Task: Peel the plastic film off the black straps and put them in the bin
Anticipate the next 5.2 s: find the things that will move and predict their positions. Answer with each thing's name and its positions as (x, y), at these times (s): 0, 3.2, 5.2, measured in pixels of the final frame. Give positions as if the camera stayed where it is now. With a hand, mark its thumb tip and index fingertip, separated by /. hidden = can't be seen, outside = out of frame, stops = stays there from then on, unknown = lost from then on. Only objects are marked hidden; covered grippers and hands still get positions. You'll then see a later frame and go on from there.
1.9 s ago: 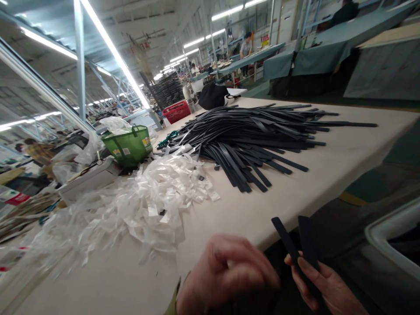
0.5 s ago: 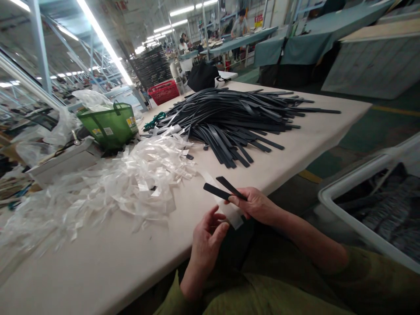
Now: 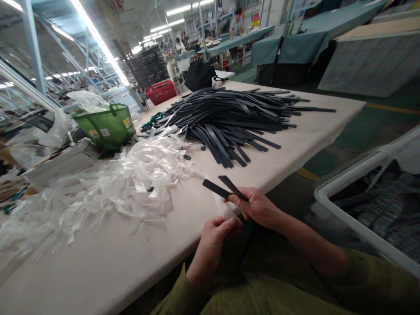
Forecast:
black strap: (219, 190) hidden (245, 193)
clear plastic sleeve: (223, 206) hidden (253, 194)

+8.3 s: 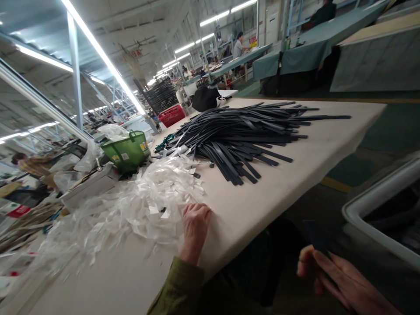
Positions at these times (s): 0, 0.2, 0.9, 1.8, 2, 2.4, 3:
black strap: hidden (284, 228) (229, 223) (233, 222) (232, 223) (262, 253) (261, 252)
clear plastic sleeve: (192, 194) (210, 215) (212, 218) (219, 213) (219, 213) (216, 218) (220, 219)
left hand: (210, 212)/(211, 214) (219, 235)/(224, 233) (228, 240)/(228, 231) (247, 249)/(254, 256) (250, 252)/(255, 257) (235, 228)/(238, 233) (237, 228)/(240, 233)

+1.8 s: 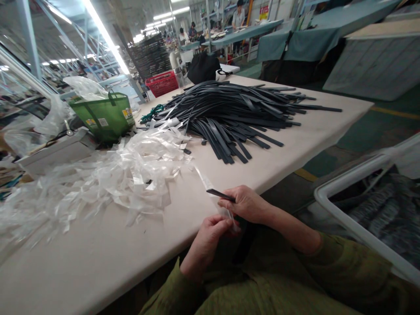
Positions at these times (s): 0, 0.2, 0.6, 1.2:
black strap: (222, 195) (221, 196) (246, 223) (245, 222)
left hand: (233, 219)/(238, 225) (235, 221)/(239, 226) (225, 200)/(226, 206) (226, 200)/(228, 205)
right hand: (221, 202)/(228, 210) (220, 201)/(227, 210) (240, 229)/(244, 249) (237, 228)/(241, 250)

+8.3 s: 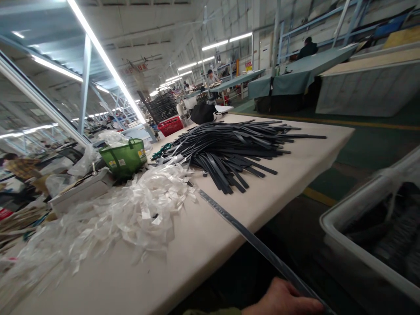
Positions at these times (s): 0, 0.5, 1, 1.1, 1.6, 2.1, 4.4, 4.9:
black strap: (262, 249) (271, 252) (299, 274) (297, 272) (274, 287) (279, 287) hidden hidden
clear plastic sleeve: (253, 241) (264, 245) (284, 260) (287, 263) (274, 287) (279, 287) hidden hidden
left hand: (328, 310)/(329, 305) outside (342, 310)/outside (335, 310)/outside (221, 200)/(225, 198) (274, 261)/(280, 264) (267, 273)/(270, 263) (195, 200)/(194, 195)

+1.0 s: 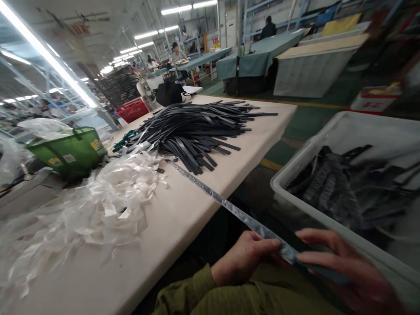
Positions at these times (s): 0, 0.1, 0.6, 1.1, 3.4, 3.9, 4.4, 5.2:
black strap: (253, 225) (252, 224) (235, 240) (237, 239) hidden hidden hidden hidden
clear plastic sleeve: (243, 217) (245, 219) (235, 240) (237, 239) hidden hidden hidden hidden
clear plastic sleeve: hidden hidden hidden hidden hidden (154, 175) (161, 191) (164, 199)
left hand: (278, 241)/(284, 252) (274, 242)/(279, 254) (189, 179)/(193, 176) (234, 221)/(241, 221) (230, 231)/(233, 223) (166, 184)/(165, 179) (169, 206)/(174, 204) (179, 222)/(184, 221)
right hand: (308, 264)/(295, 257) (299, 261)/(285, 257) (295, 264)/(293, 277) (259, 190)/(251, 193) unknown

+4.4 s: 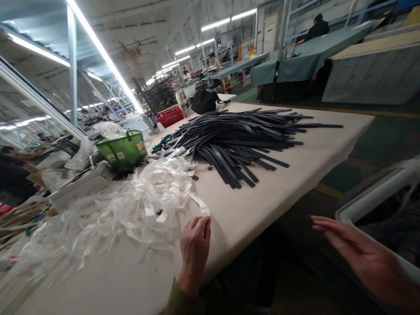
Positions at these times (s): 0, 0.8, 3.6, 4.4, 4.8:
clear plastic sleeve: (199, 202) (204, 213) (228, 217) (231, 223) (221, 206)
bunch of black straps: hidden hidden (247, 214) (272, 216) (283, 246)
left hand: (207, 220)/(211, 218) (221, 244)/(223, 242) (263, 234)/(262, 232) (278, 268)/(280, 271) (221, 221)/(223, 225)

